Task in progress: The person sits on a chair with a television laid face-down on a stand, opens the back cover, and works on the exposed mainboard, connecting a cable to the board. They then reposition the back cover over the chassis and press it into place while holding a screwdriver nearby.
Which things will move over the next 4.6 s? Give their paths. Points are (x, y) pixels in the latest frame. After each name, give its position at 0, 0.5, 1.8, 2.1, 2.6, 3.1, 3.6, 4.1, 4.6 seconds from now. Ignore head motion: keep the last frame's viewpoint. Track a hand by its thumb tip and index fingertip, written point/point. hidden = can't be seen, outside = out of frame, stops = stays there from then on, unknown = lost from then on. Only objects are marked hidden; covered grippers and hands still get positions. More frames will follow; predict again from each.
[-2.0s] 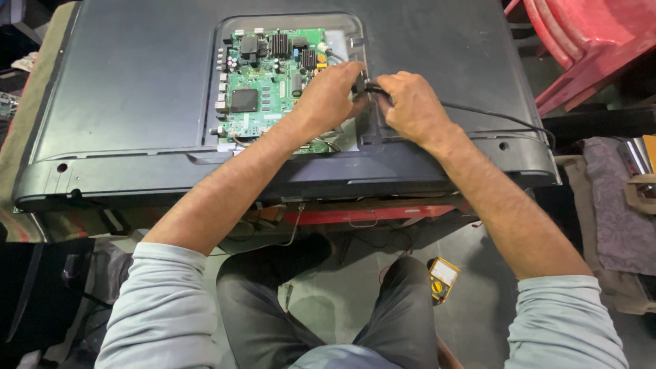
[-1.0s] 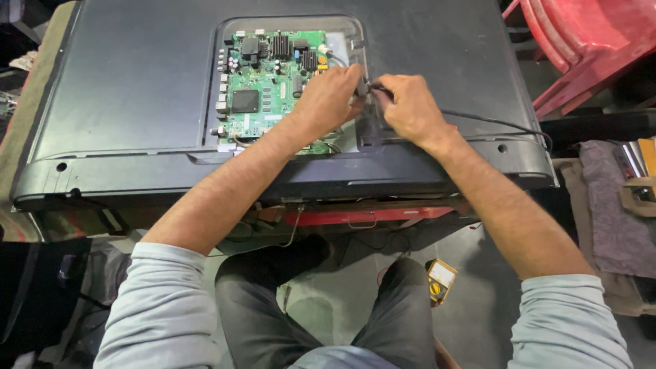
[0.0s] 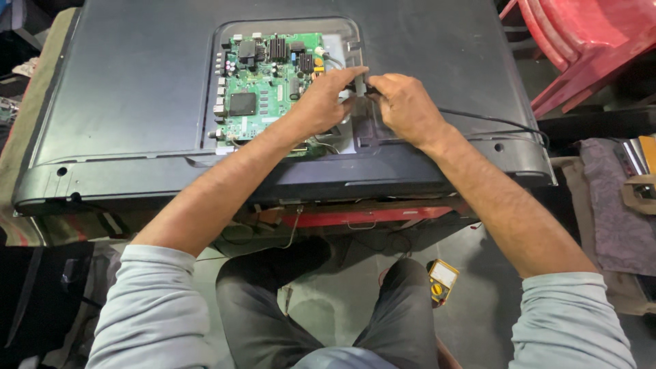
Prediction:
black power cable with grey clip: (459, 114) (460, 113) (468, 114) (456, 111) (446, 107) (442, 106) (451, 110) (402, 94) (398, 91)
left hand: (356, 100)/(366, 67) (362, 99)/(370, 65) (346, 76)/(351, 69) (348, 85)/(351, 75) (334, 82)/(334, 76) (331, 91)/(338, 86) (335, 88)/(338, 82) (351, 60)/(350, 51) (354, 64)/(355, 54)
right hand: (375, 96)/(369, 83) (370, 97)/(369, 80) (361, 95)/(359, 87) (354, 93)/(352, 84) (357, 91)/(355, 82) (358, 89)/(356, 78) (362, 93)/(360, 83) (381, 65)/(377, 58) (373, 69)/(368, 48)

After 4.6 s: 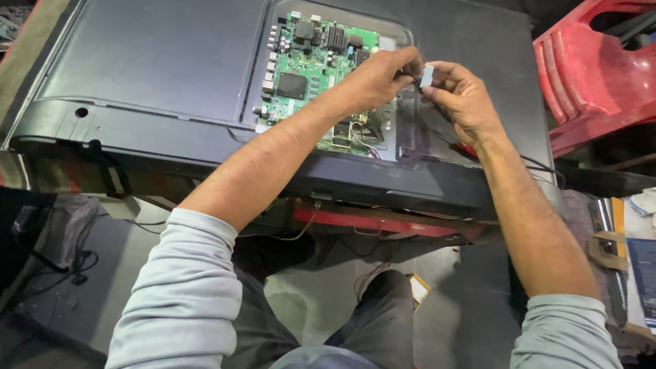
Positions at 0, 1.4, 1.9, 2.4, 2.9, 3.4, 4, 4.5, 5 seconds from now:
black power cable with grey clip: (447, 116) (440, 123) (439, 132) (440, 132) (437, 134) (513, 162) (516, 161) (493, 153) (497, 155)
left hand: (413, 81)/(417, 71) (391, 100)/(393, 90) (379, 101)/(385, 94) (382, 89)/(387, 78) (379, 85)/(387, 84) (380, 90)/(382, 81) (378, 88)/(383, 80) (377, 83)/(393, 78) (376, 86)/(379, 75)
right hand: (427, 90)/(427, 68) (413, 92)/(410, 76) (403, 101)/(400, 85) (401, 100)/(398, 87) (399, 98)/(396, 86) (395, 105)/(393, 86) (390, 112)/(386, 94) (390, 112)/(390, 99) (391, 115)/(384, 94)

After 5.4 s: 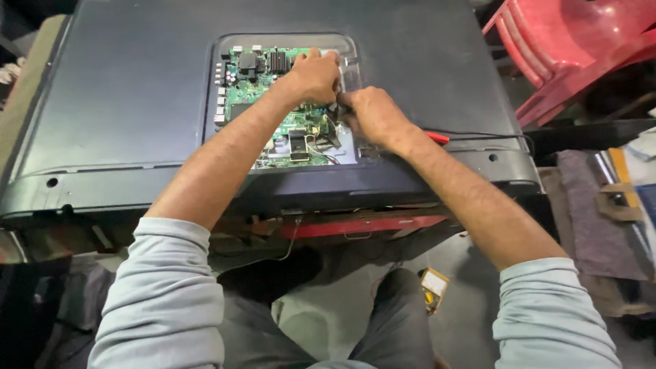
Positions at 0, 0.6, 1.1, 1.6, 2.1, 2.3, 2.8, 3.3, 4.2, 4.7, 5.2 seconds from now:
black power cable with grey clip: (455, 133) (456, 133) (454, 133) (457, 135) (468, 137) (421, 127) (406, 129) (452, 141) (427, 118) stops
red-handled screwdriver: (435, 137) (435, 137) (435, 137) (435, 137) (435, 137) (435, 137) (420, 135) (575, 153) (536, 115) (513, 94) (305, 153)
left hand: (331, 96)/(331, 87) (331, 100)/(334, 94) (331, 112)/(330, 108) (339, 119)/(333, 107) (341, 122)/(337, 103) (340, 123)/(335, 105) (343, 123)/(340, 101) (382, 153)/(382, 139) (408, 162)/(383, 151) (252, 153)/(250, 144) (271, 160)/(266, 157)
right hand: (347, 119)/(341, 106) (347, 119)/(343, 105) (344, 120)/(344, 108) (353, 121)/(340, 98) (355, 111)/(346, 91) (395, 93)/(397, 81) (423, 146)/(425, 137) (550, 154)/(559, 147) (517, 112)/(525, 111) (501, 102)/(493, 98) (301, 163)/(278, 156)

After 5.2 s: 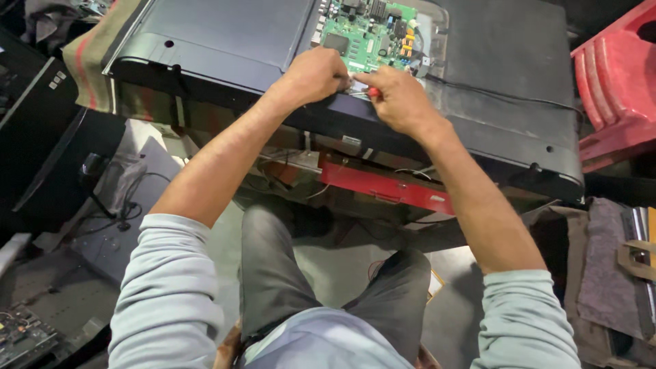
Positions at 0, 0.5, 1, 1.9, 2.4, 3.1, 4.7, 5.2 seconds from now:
red-handled screwdriver: (374, 92) (367, 81) (363, 77) (395, 82) (539, 135) (532, 135) hidden hidden
left hand: (347, 83)/(342, 81) (345, 84)/(338, 76) (339, 82)/(336, 76) (321, 64)/(313, 60) (209, 49)/(200, 58) (214, 48)/(204, 54) unknown
right hand: (376, 90)/(358, 77) (367, 87)/(365, 84) (358, 84)/(363, 75) (390, 81)/(395, 83) (530, 123)/(529, 129) (530, 120)/(527, 129) (219, 84)/(239, 58) (253, 106)/(275, 72)

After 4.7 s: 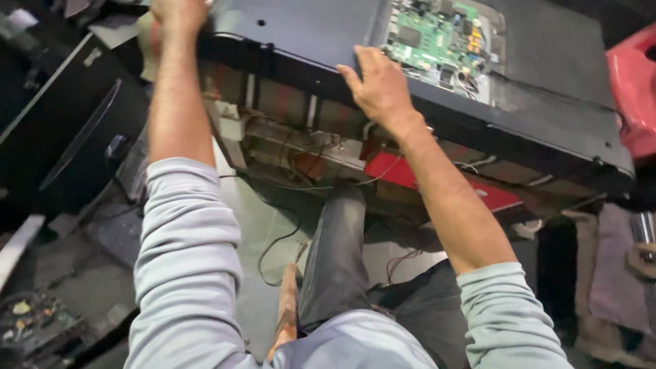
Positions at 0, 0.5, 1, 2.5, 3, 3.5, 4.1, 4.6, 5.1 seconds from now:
right hand: (332, 62)/(351, 38) (356, 87)/(382, 54) (425, 125)/(463, 90) (456, 150)/(500, 107) (498, 152)/(535, 118) (564, 130)/(572, 108) (550, 133)/(568, 100) outside outside

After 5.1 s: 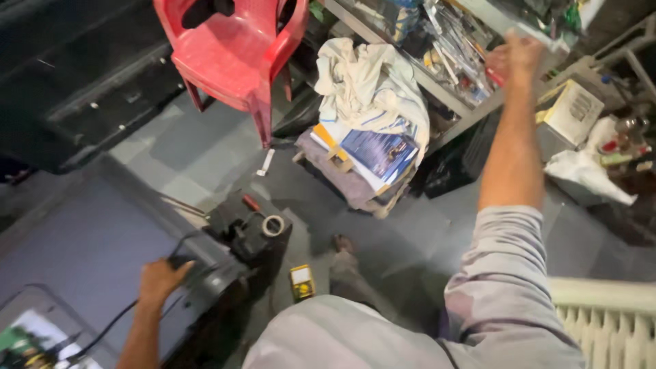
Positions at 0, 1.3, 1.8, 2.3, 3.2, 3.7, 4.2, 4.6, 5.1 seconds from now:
black plastic back cover: hidden hidden hidden outside (207, 149) (112, 281) (107, 287) (87, 302) (71, 309)
small bunch of screws: hidden hidden hidden hidden (188, 180) (188, 180) (82, 348) (149, 205) (156, 229)
left hand: (196, 260)/(170, 262) (255, 194)/(235, 199) (246, 193)/(229, 202) (279, 104)/(282, 111) (184, 196)/(164, 192) (93, 336)/(71, 325) (81, 354)/(72, 339) outside/(50, 357) outside/(35, 357)

